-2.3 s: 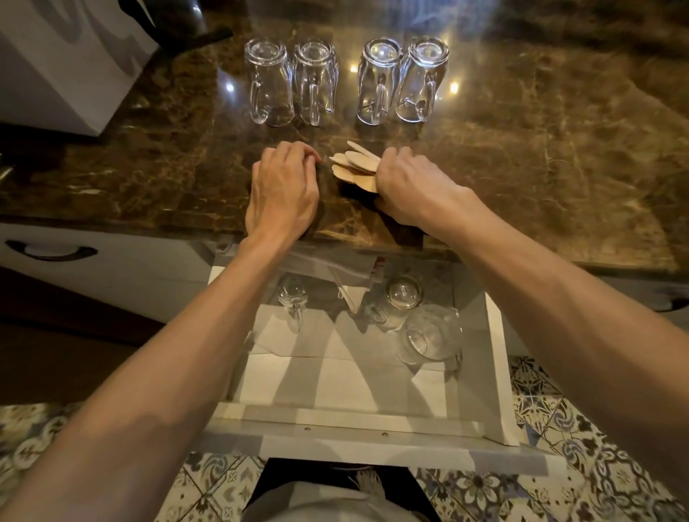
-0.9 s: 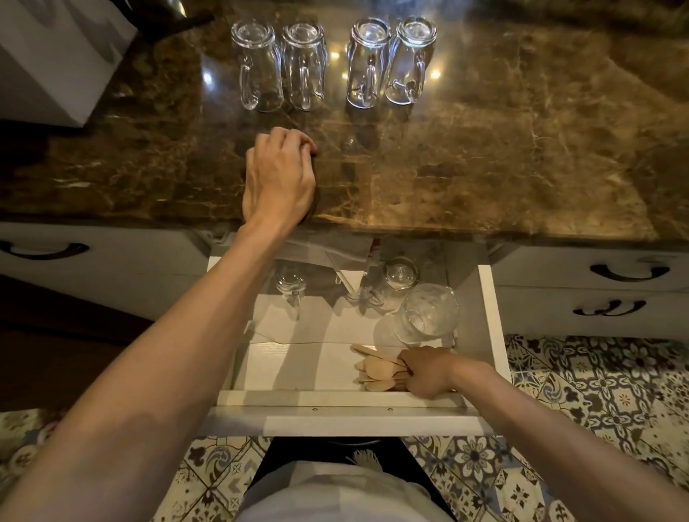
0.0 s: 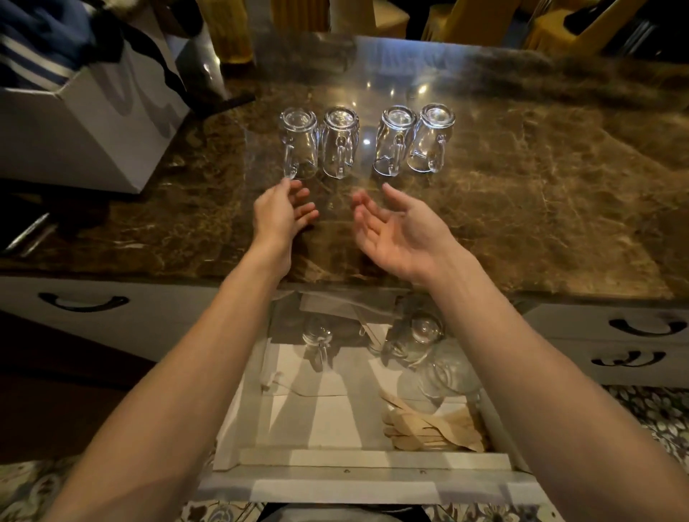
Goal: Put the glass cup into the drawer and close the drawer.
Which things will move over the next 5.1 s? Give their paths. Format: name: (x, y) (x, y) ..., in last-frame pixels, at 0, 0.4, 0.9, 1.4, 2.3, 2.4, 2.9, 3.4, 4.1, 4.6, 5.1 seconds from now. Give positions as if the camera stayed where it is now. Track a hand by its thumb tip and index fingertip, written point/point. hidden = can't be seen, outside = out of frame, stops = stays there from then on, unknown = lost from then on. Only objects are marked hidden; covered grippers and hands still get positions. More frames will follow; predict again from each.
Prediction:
small glass cup with handle: (299, 143) (299, 143) (300, 141) (278, 153) (301, 339) (305, 343) (302, 349) (304, 362) (296, 358) stops
small glass cup with handle: (339, 142) (339, 142) (341, 140) (342, 156) (361, 361) (360, 364) (354, 357) (352, 354) stops
left hand: (287, 180)/(305, 184) (286, 151)/(288, 150) (302, 157)/(304, 152) (285, 187)/(284, 171) (297, 385)/(301, 361) (301, 384)/(301, 361) (298, 375)/(295, 367) (300, 381)/(298, 381) (298, 381)/(301, 394) (330, 386)/(312, 376) (381, 161)/(377, 154)
right hand: (371, 188)/(354, 196) (334, 145)/(342, 152) (327, 153)/(335, 161) (333, 195)/(339, 187) (361, 408)/(365, 391) (358, 406)/(362, 396) (353, 390)/(353, 386) (351, 384)/(349, 378) (341, 383)/(345, 384) (366, 388)/(367, 371) (442, 158)/(445, 160)

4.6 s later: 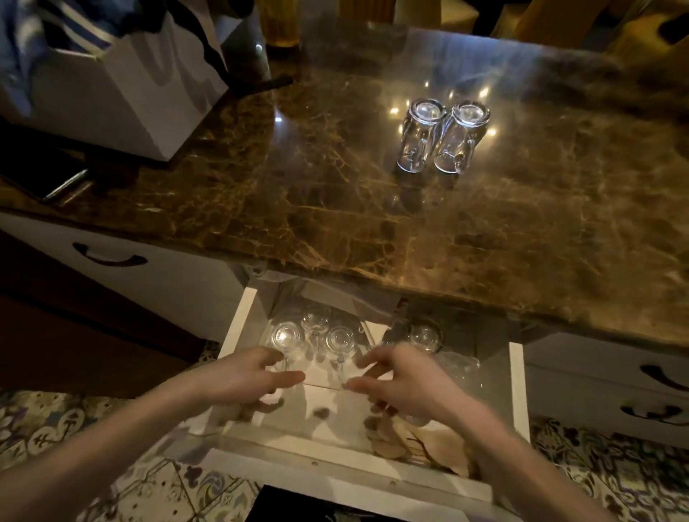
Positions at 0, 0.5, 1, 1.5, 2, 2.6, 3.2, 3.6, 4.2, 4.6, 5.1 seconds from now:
small glass cup with handle: (420, 136) (420, 136) (420, 130) (419, 133) (382, 127) (314, 353) (310, 383) (307, 384) stops
small glass cup with handle: (461, 138) (461, 138) (460, 135) (462, 137) (472, 142) (376, 366) (366, 381) (372, 374) (368, 371) (364, 377) (358, 376)
left hand: (309, 374)/(298, 362) (395, 153)/(393, 146) (429, 149)/(421, 145) (418, 139)/(415, 142) (360, 160)/(362, 136) (277, 376)/(295, 355) (287, 390)/(278, 392) unknown
right hand: (344, 384)/(352, 367) (464, 157)/(469, 160) (450, 140)/(457, 148) (456, 144)/(462, 152) (469, 187)/(479, 163) (394, 411)/(395, 405) (385, 405)/(386, 422) (385, 396)/(388, 410) (369, 392)/(378, 401) (345, 404)/(362, 410) (336, 411)/(361, 410)

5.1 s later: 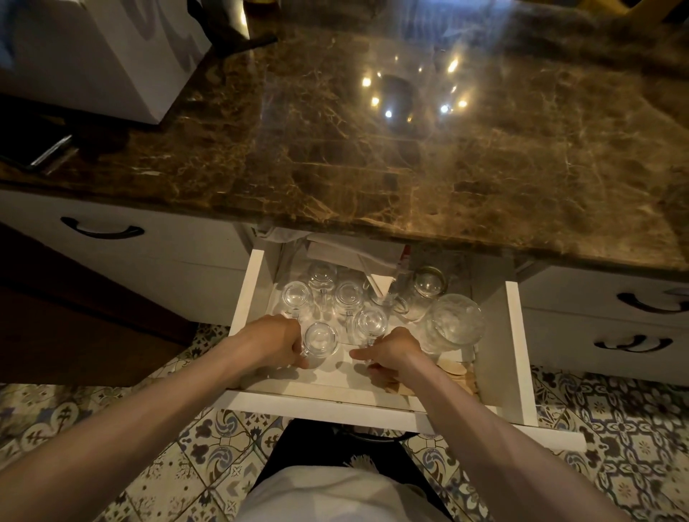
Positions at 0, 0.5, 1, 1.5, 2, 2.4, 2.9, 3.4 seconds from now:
white drawer with black handle: (375, 339) (375, 339) (375, 339) (375, 335) (377, 317) (386, 295) (384, 280) (384, 267)
left hand: (308, 360)/(291, 357) (361, 212)/(358, 202) (371, 156)/(343, 128) (367, 158)/(344, 128) (366, 157)/(342, 127) (367, 156)/(343, 126) (367, 153)/(345, 123) (369, 151)/(348, 120)
right hand: (351, 358)/(376, 354) (364, 322)/(370, 312) (401, 485)/(374, 460) (374, 430)/(360, 439) (378, 401)/(373, 411) (381, 359)/(385, 368) (382, 303)/(383, 301) (384, 272)/(378, 273)

